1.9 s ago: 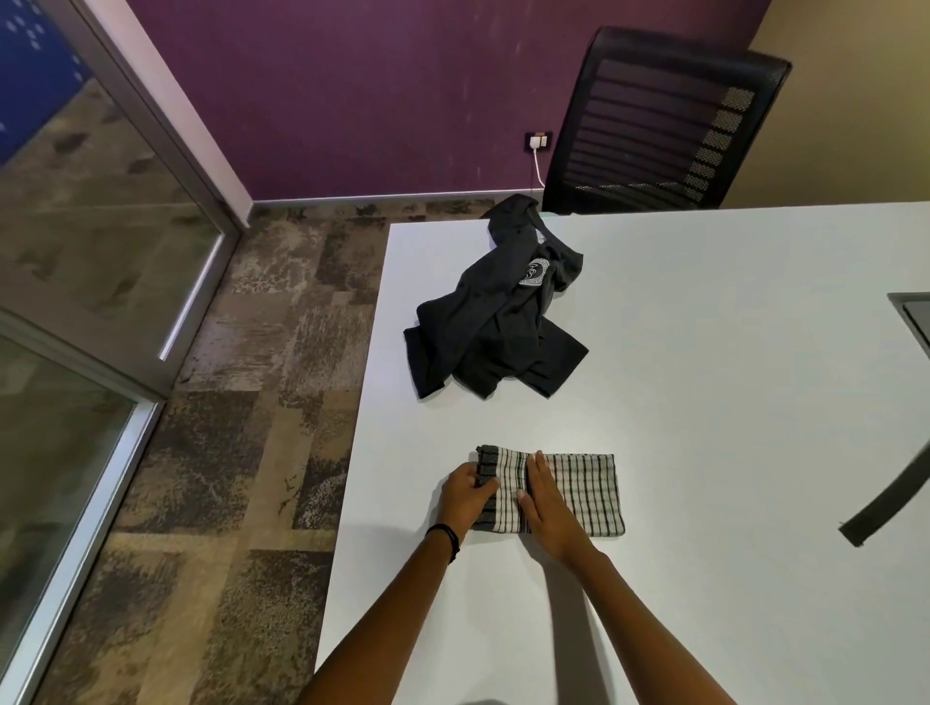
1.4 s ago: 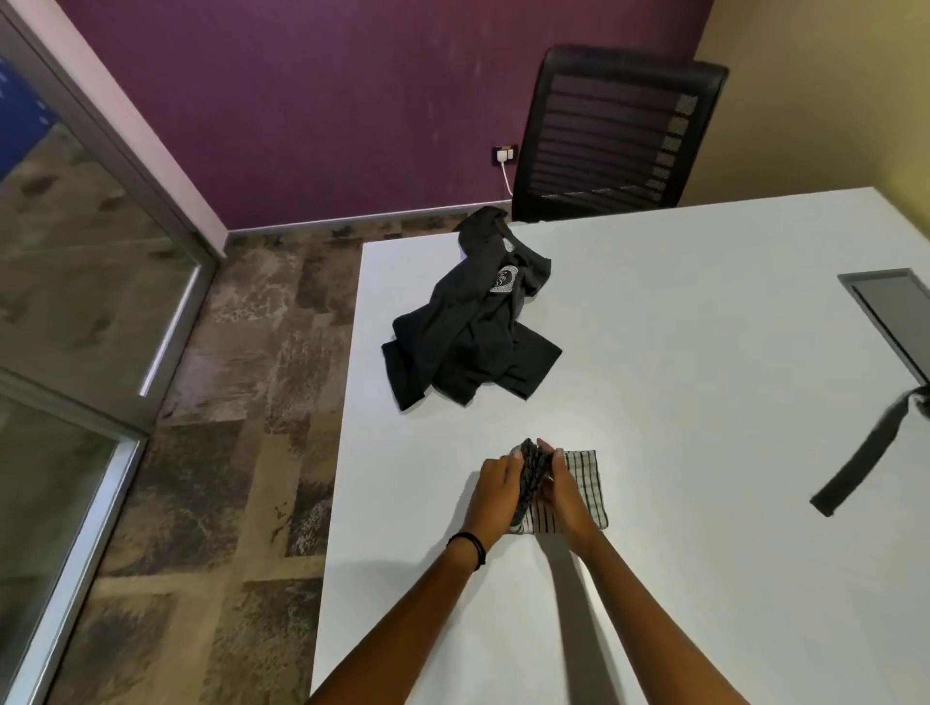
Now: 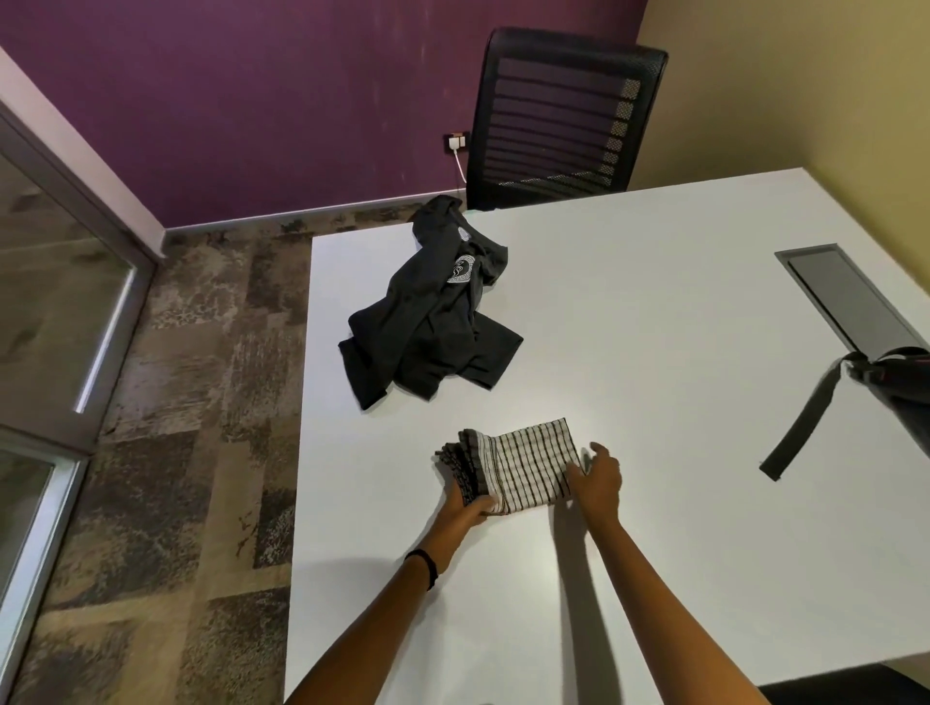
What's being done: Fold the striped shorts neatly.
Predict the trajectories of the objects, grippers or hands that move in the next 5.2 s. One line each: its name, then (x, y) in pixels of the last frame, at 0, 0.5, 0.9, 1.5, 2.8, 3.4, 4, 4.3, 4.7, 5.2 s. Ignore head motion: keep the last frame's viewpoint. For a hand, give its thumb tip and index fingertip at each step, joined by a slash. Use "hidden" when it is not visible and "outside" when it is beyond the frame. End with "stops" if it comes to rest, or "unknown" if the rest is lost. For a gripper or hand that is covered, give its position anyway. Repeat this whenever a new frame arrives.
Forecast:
black-and-white striped shorts: (514, 467) (502, 474) (503, 471) (499, 475) (461, 478) (459, 479) (454, 475) (450, 475) (445, 471) (441, 488)
left hand: (498, 498)/(469, 455) (460, 488)/(433, 441) (503, 498)/(494, 456) (509, 515)/(498, 450) (433, 453)/(430, 465) (451, 468)/(455, 436) (450, 488)/(437, 434) (430, 478)/(419, 441) (439, 496)/(423, 432) (430, 517)/(414, 453)
right hand: (567, 467)/(586, 452) (558, 479)/(572, 485) (550, 469)/(554, 474) (507, 466)/(520, 433) (437, 484)/(434, 455) (455, 510)/(457, 472) (454, 497)/(463, 461) (458, 526)/(463, 465) (457, 484)/(449, 428) (454, 502)/(438, 446)

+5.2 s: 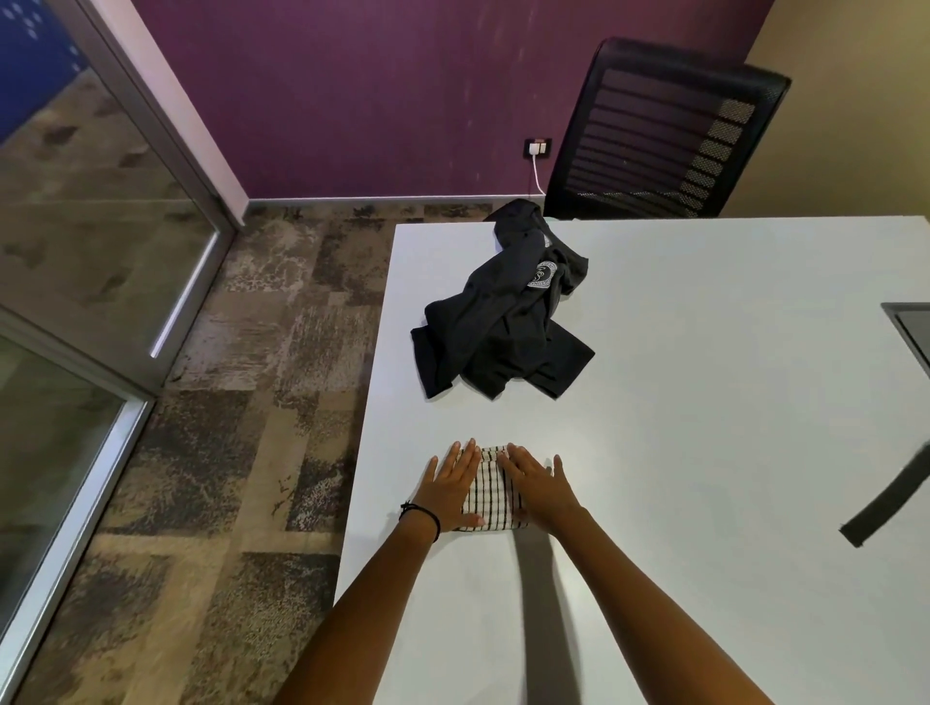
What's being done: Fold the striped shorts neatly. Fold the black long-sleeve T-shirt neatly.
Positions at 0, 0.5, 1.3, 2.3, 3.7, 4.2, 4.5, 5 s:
black-and-white striped shorts: (490, 488) (458, 533) (445, 538) stops
black long-sleeve T-shirt: (503, 310) (503, 310) (503, 310) (503, 310) (523, 340) (550, 395) (550, 401) (552, 402)
left hand: (483, 515)/(475, 449) (449, 569)/(447, 493) (428, 525)/(420, 460) (450, 342)/(437, 297) (479, 365)/(466, 348) (497, 416)/(488, 418) (495, 382)/(486, 401) (526, 327)/(525, 336)
right hand: (510, 505)/(501, 446) (484, 551)/(473, 495) (489, 516)/(477, 475) (540, 375)/(542, 339) (561, 389)/(560, 390) (596, 463)/(594, 465) (611, 465)/(605, 466) (620, 391)/(625, 380)

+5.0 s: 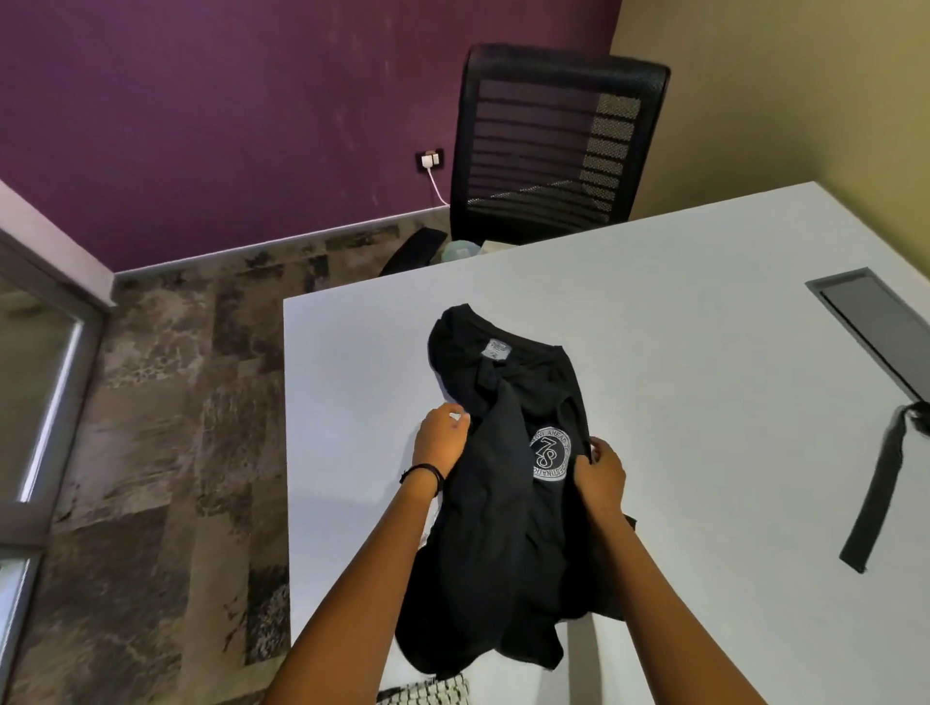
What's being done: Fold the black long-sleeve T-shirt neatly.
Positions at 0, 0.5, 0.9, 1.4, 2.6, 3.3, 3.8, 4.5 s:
black long-sleeve T-shirt: (511, 487) (508, 479) (509, 472) (509, 474) (500, 455) (529, 423) (738, 332) (665, 330)
left hand: (462, 413)/(462, 420) (453, 350)/(436, 352) (455, 351)/(457, 358) (414, 305)/(438, 317) (263, 179)/(258, 225) outside unknown
right hand: (583, 462)/(585, 441) (566, 387)/(561, 401) (549, 370)/(548, 374) (566, 342)/(567, 346) (693, 219)/(698, 196) unknown

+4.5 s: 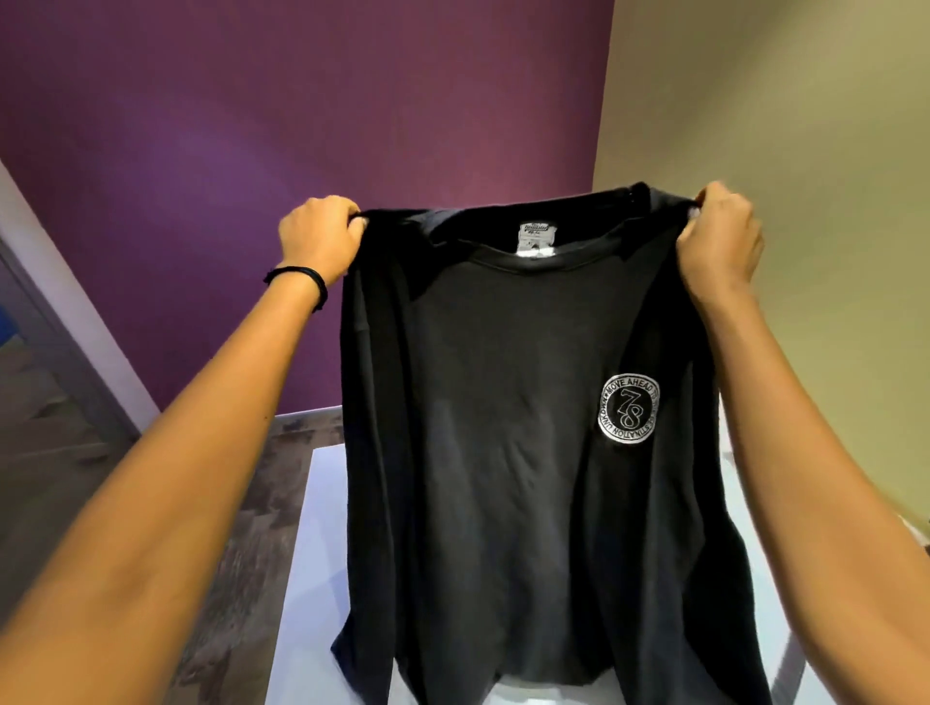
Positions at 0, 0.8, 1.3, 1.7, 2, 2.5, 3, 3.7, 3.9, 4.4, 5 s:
black long-sleeve T-shirt: (530, 451) (528, 350) (533, 514) (538, 581) (546, 629) (556, 667) (547, 670) (539, 656) (539, 656) (536, 649) (532, 647)
left hand: (356, 212)/(353, 233) (392, 273)/(400, 276) (413, 486)/(422, 475) (470, 678)/(470, 667) outside outside outside (396, 681)/(399, 654) (403, 660)/(400, 622) (401, 643)/(386, 642) (374, 637)/(363, 660)
right hand: (706, 209)/(708, 209) (704, 269)/(693, 260) (749, 459)/(736, 441) (831, 647)/(801, 619) outside outside outside outside outside outside outside

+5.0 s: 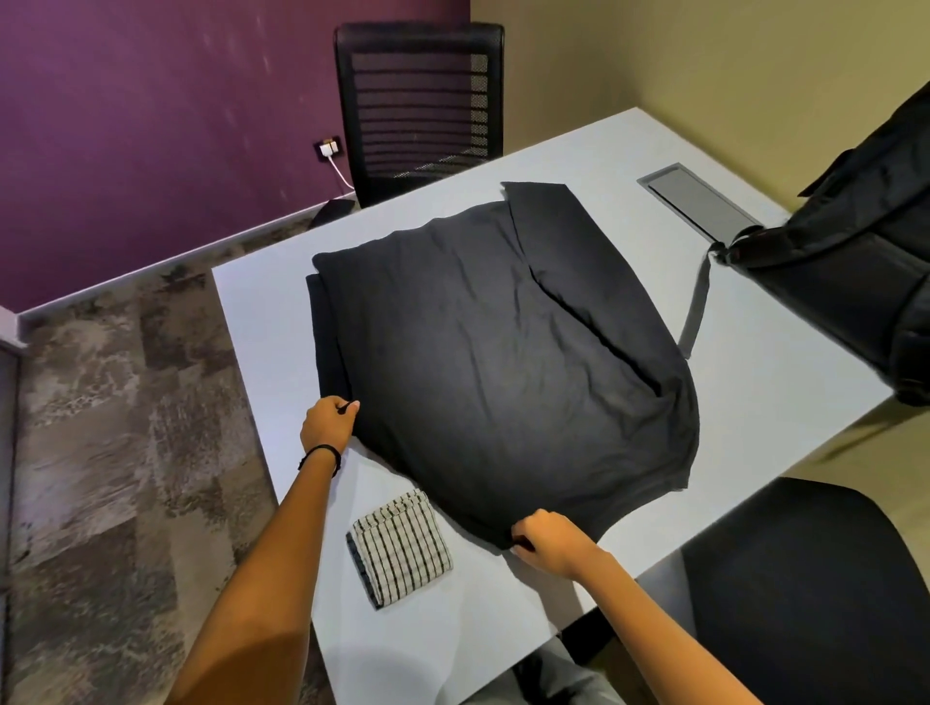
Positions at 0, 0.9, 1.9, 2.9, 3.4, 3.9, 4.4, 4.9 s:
black long-sleeve T-shirt: (501, 363) (537, 357) (527, 333) (499, 313) (497, 311) (500, 313) (509, 302) (511, 312)
left hand: (355, 401)/(351, 420) (485, 332)/(480, 323) (388, 350)/(381, 328) (348, 259)/(336, 248) (389, 206)/(393, 208) (380, 241)/(375, 242) (390, 210)/(390, 210) (408, 248)/(396, 225)
right hand: (514, 540)/(521, 541) (589, 504)/(610, 521) (493, 334)/(495, 346) (436, 292)/(420, 287) (448, 286)/(436, 277) (454, 323)/(470, 323) (487, 328)/(509, 327) (493, 320)/(504, 328)

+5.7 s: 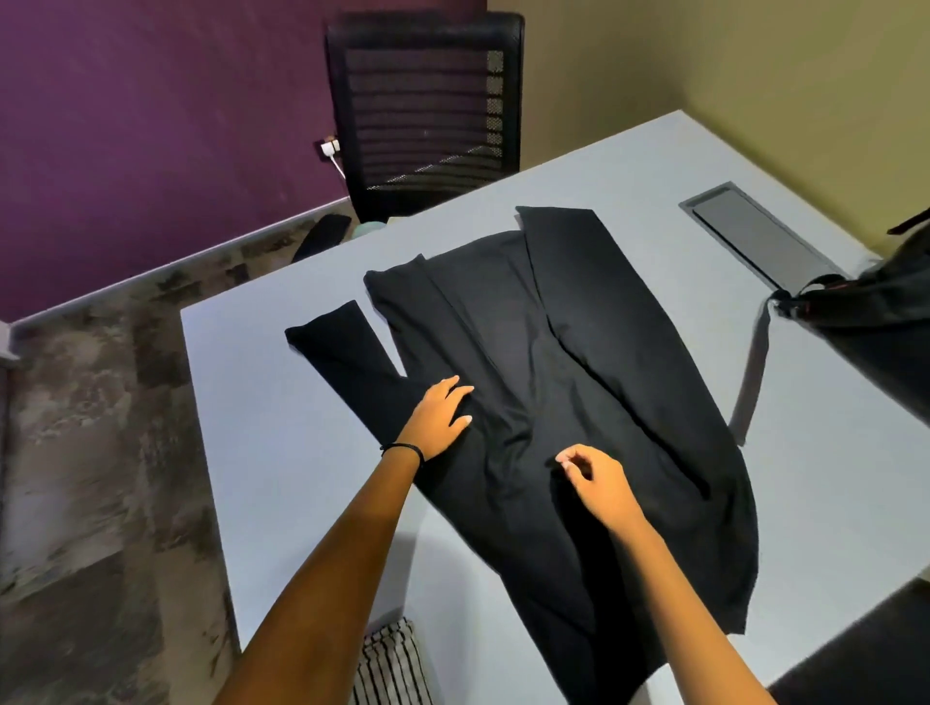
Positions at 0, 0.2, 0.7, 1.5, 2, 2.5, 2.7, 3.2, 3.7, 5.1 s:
black long-sleeve T-shirt: (559, 429) (563, 434) (564, 436) (568, 468) (566, 455) (578, 468) (575, 474) (574, 477) (569, 463) (568, 447)
left hand: (469, 413)/(468, 383) (485, 459)/(483, 422) (525, 604)/(536, 508) (496, 574)/(483, 557) (519, 542)/(507, 534) (526, 572)/(504, 557) (553, 610)/(530, 589) (504, 557)/(501, 549) (466, 507)/(471, 500) (392, 400)/(420, 390)
right hand: (564, 465)/(556, 468) (584, 528)/(584, 528) (590, 625)/(596, 616) (607, 697)/(612, 690) (649, 659)/(671, 634) (707, 697)/(714, 683) outside/(632, 701) outside/(597, 626) (621, 693)/(616, 674) (695, 654)/(689, 645)

